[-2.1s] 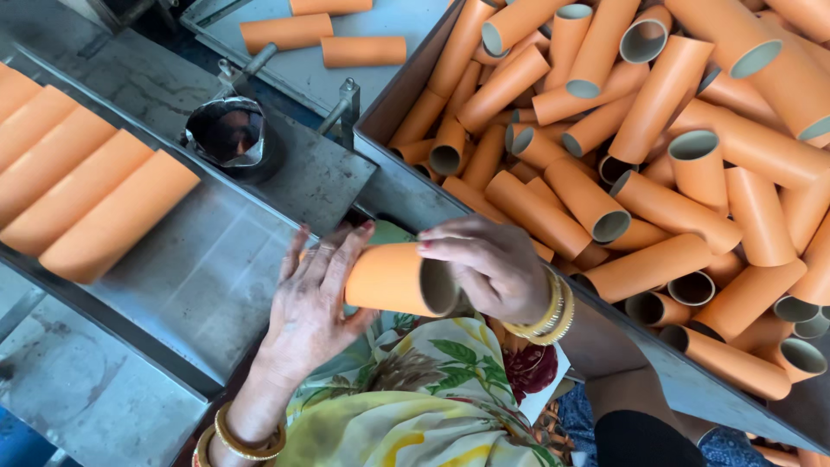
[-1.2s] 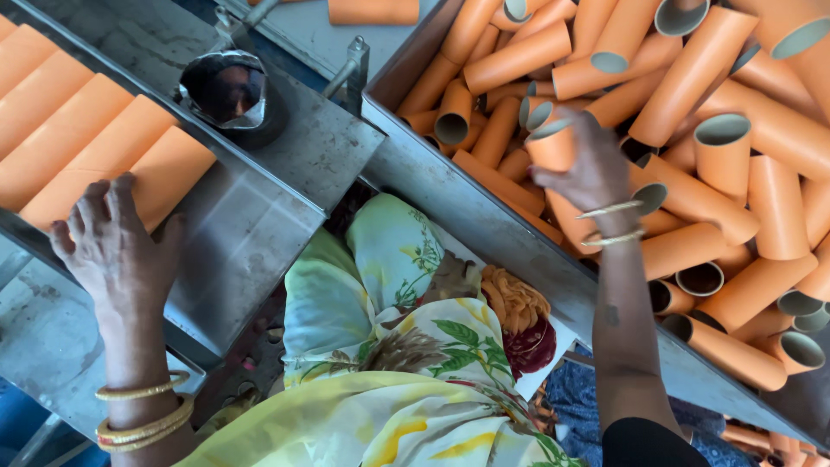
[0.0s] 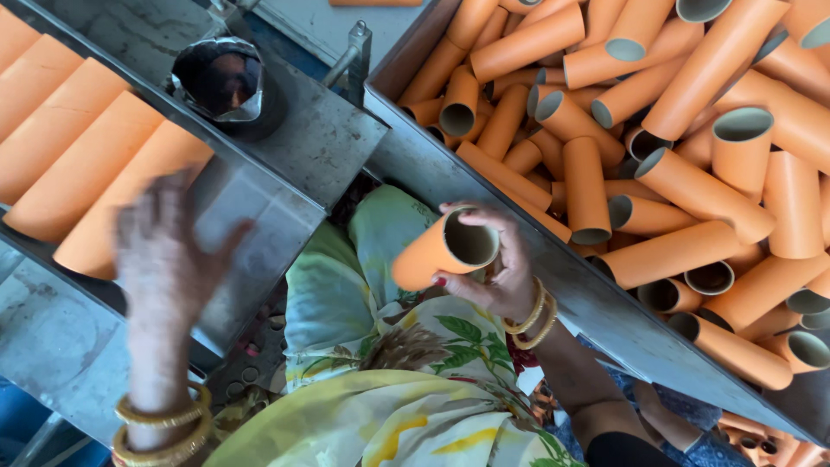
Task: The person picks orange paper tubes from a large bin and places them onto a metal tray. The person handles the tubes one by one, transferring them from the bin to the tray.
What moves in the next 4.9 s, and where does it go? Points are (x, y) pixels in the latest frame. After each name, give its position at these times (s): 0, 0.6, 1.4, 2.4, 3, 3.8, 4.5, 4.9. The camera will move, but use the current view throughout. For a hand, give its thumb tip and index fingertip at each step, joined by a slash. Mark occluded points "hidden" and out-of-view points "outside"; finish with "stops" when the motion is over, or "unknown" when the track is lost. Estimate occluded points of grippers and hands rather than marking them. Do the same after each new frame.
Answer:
orange paper tube: (134, 201) (51, 121) (51, 121) (51, 121) (51, 121) (51, 121) (51, 121) hidden
orange paper tube: (445, 250) (211, 212) (135, 171) stops
orange paper tube: (586, 189) (587, 181) (587, 168) (171, 188) (149, 186) outside stops
orange paper tube: hidden hidden hidden hidden (519, 162) (376, 377) (138, 209) (36, 143)
orange paper tube: hidden hidden hidden (527, 188) (534, 196) (440, 420) (412, 296) (349, 238)
left hand: (250, 234)/(191, 170) (232, 247)/(185, 174) (348, 266)/(317, 193) (182, 234)/(126, 194) (174, 229)/(120, 197) (416, 351)/(422, 252) (250, 228)/(196, 177) (333, 282)/(315, 212)
right hand: (440, 280)/(468, 217) (559, 206)/(581, 175) (599, 194)/(638, 163) (573, 218)/(562, 171) (554, 187)/(553, 163) (520, 357)/(489, 341) (469, 279)/(439, 273) (433, 199)/(421, 190)

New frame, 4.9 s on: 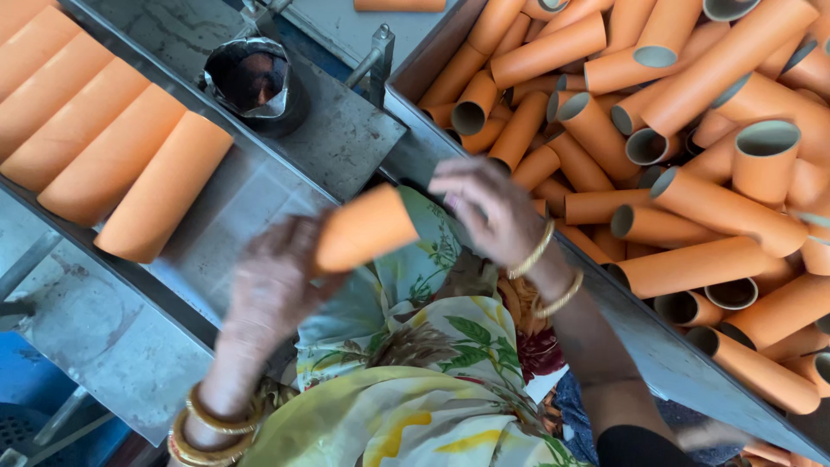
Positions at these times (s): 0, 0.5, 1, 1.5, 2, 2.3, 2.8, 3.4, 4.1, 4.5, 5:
orange paper tube: (363, 231) (163, 169) (167, 169) (111, 155) (111, 155) (111, 155) (111, 155) (111, 155) (111, 155) (111, 155) hidden
orange paper tube: (475, 104) (464, 94) (482, 87) (392, 236) (191, 178) (167, 167) (166, 168) (110, 156) outside outside hidden
orange paper tube: hidden hidden hidden hidden hidden hidden hidden (531, 46) (195, 170) (148, 190) (136, 135)
orange paper tube: hidden hidden hidden (569, 170) (569, 170) (556, 169) (494, 139) (500, 105) (267, 214) (224, 210) (164, 174)
left hand: (344, 277)/(329, 207) (171, 219)/(116, 171) (184, 211)/(123, 164) (382, 286)/(375, 214) (216, 213)/(162, 167) (175, 207)/(125, 171) (176, 213)/(125, 177) (171, 198)/(107, 161) (173, 219)/(102, 172) (226, 233)/(142, 172) (186, 214)/(130, 184)
right hand: (445, 197)/(434, 188) (472, 124)/(444, 94) (476, 113)/(489, 63) (456, 294)/(455, 220) (574, 146)/(602, 104) (579, 144)/(585, 117) (538, 134)/(535, 115) (565, 69)/(562, 62) (297, 157)/(290, 145) (264, 223)/(239, 169) (632, 207)/(653, 181)

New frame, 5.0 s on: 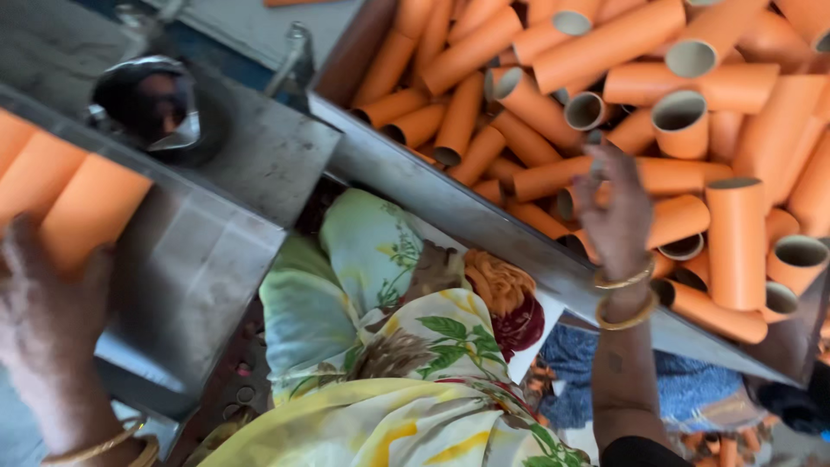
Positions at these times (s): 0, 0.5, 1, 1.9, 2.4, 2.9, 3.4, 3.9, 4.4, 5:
orange paper tube: (32, 182) (80, 157) hidden hidden hidden hidden hidden hidden hidden hidden
orange paper tube: (91, 214) (96, 206) (7, 163) (7, 163) (7, 163) (7, 163) (7, 163) hidden hidden hidden
orange paper tube: (648, 227) (649, 242) (655, 222) (79, 202) (62, 203) (1, 225) outside outside hidden hidden
orange paper tube: hidden (676, 180) (676, 180) (659, 176) (647, 139) (364, 108) (59, 234) (56, 208) (41, 207) (29, 228)
orange paper tube: hidden (578, 178) (578, 178) (558, 175) (563, 176) (397, 183) (102, 269) (112, 234) (105, 235) (107, 246)
left hand: (112, 257)/(38, 236) (119, 259)/(82, 248) (153, 254)/(106, 226) (115, 250)/(55, 211) (83, 254)/outside (42, 255)/outside (105, 284)/(18, 237) (124, 266)/(40, 246) (102, 267)/(40, 243) (100, 240)/(22, 214)
right hand: (577, 177)/(592, 149) (658, 216)/(698, 195) (698, 202)/(733, 172) (550, 197)/(568, 167) (624, 143)/(635, 141) (393, 140)/(392, 112) (141, 185)/(95, 184) (482, 92)/(482, 58) (798, 146)/outside (771, 115)/(771, 121)

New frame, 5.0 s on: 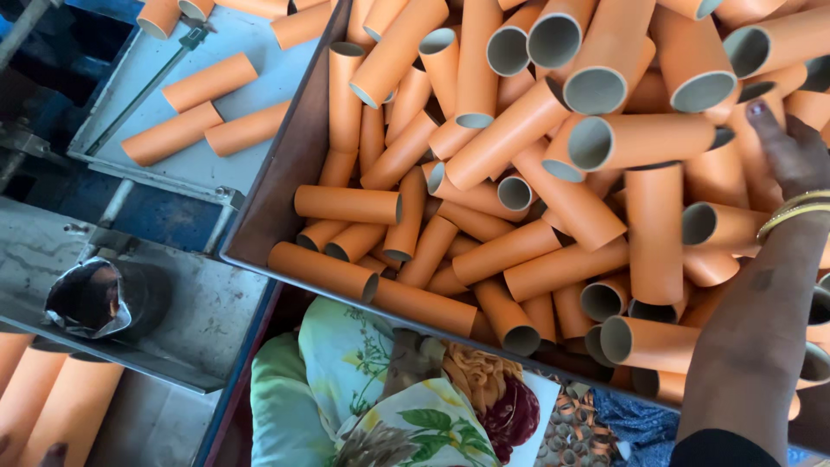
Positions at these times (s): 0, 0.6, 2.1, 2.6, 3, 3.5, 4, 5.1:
orange paper tube: (26, 402) (36, 383) hidden (32, 392) (41, 392) (31, 394) (31, 397) (24, 397)
orange paper tube: (75, 413) (83, 393) hidden (88, 398) (93, 400) (82, 403) (82, 405) (74, 397)
orange paper tube: hidden hidden hidden (469, 257) (491, 288) stops
right hand: (746, 109)/(757, 110) (563, 153)/(570, 100) (500, 86)/(504, 37) (428, 298)/(408, 252) (469, 64)/(481, 17) (305, 122)/(292, 83) outside (407, 195)/(412, 126)

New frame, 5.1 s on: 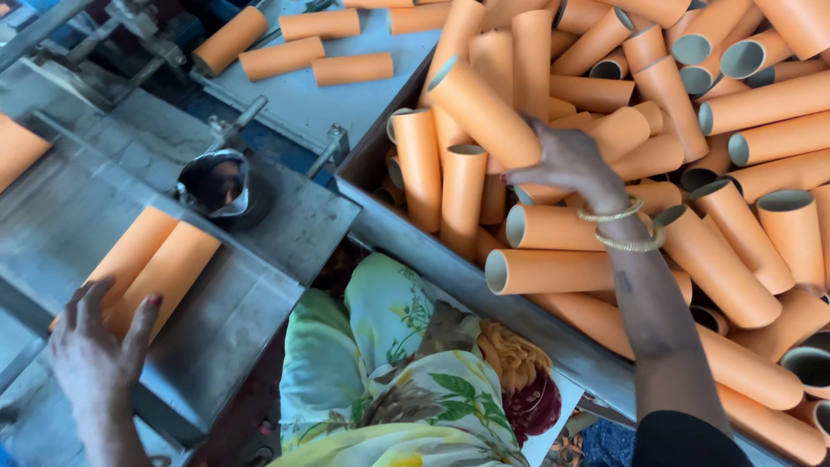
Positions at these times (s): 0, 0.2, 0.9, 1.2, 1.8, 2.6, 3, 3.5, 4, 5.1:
orange paper tube: (119, 266) (102, 273) outside outside outside hidden hidden hidden hidden hidden
orange paper tube: (162, 279) (149, 287) outside outside outside hidden hidden hidden hidden hidden
orange paper tube: (482, 114) (443, 157) (350, 353) (226, 288) (116, 255) (13, 287) (13, 287) (13, 287) hidden hidden
orange paper tube: hidden hidden (379, 178) (379, 178) (428, 151) (218, 252) (122, 285) outside hidden hidden
orange paper tube: hidden hidden (415, 200) (415, 200) (463, 181) (236, 316) (154, 311) (17, 274) outside hidden
orange paper tube: hidden hidden (357, 170) (357, 170) (357, 170) (357, 170) (357, 170) (370, 164) (209, 271) outside
left hand: (152, 306)/(108, 297) (155, 305)/(106, 293) (359, 397)/(328, 314) (251, 315)/(200, 266) (148, 276)/(98, 240) (91, 279)/(66, 239) (210, 313)/(130, 245) (161, 244)/(93, 205) (242, 307)/(194, 249) (339, 323)/(309, 251)
right hand: (506, 181)/(522, 123) (475, 221)/(484, 169) (362, 389)/(363, 310) (417, 243)/(422, 202) (442, 134)/(444, 119) (321, 237)/(306, 220) (247, 220)/(217, 194) (389, 153)/(402, 124) (351, 256)/(319, 197) (412, 234)/(413, 171)

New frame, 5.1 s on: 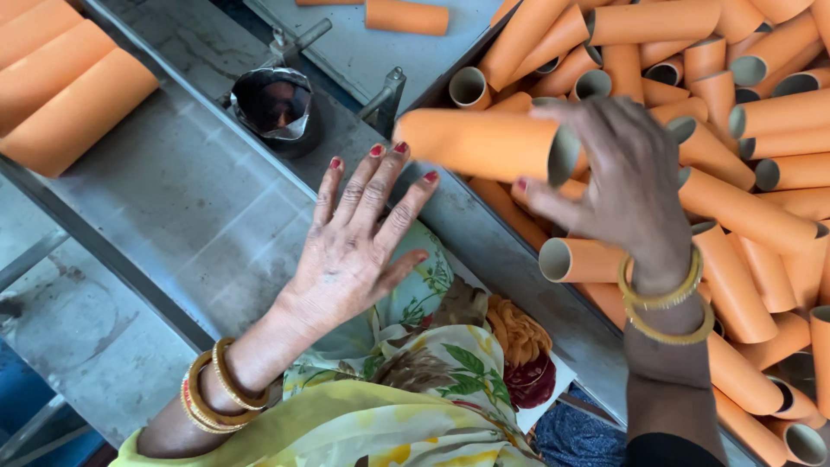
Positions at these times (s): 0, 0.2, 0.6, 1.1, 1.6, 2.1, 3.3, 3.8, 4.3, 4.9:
orange paper tube: (486, 145) (408, 206) (148, 164) (165, 159) (86, 121) (86, 121) hidden hidden hidden hidden
orange paper tube: hidden hidden (575, 155) (571, 160) (408, 157) (175, 154) hidden hidden hidden hidden
orange paper tube: hidden hidden (547, 137) (547, 137) (546, 139) (545, 141) (156, 111) (162, 96) hidden hidden
orange paper tube: hidden hidden hidden hidden hidden hidden (589, 177) (392, 191) (156, 102) (168, 81)
orange paper tube: hidden hidden hidden hidden hidden (613, 255) (613, 255) (613, 255) (648, 218) (309, 165)
left hand: (418, 257)/(429, 174) (396, 245)/(402, 163) (178, 190)/(136, 134) (191, 195)/(144, 149) (333, 259)/(284, 172) (189, 185)/(158, 121) (182, 179)/(131, 120) (334, 226)/(354, 166) (159, 158)/(119, 113) (287, 209)/(268, 149)
right hand: (518, 182)/(541, 120) (508, 195)/(504, 111) (562, 140)/(570, 102) (571, 120)/(575, 122) (483, 134)/(483, 141) (546, 130)/(548, 89) (600, 193)/(622, 154) (551, 265)/(548, 185) (606, 246)/(655, 185) (570, 232)/(551, 191)

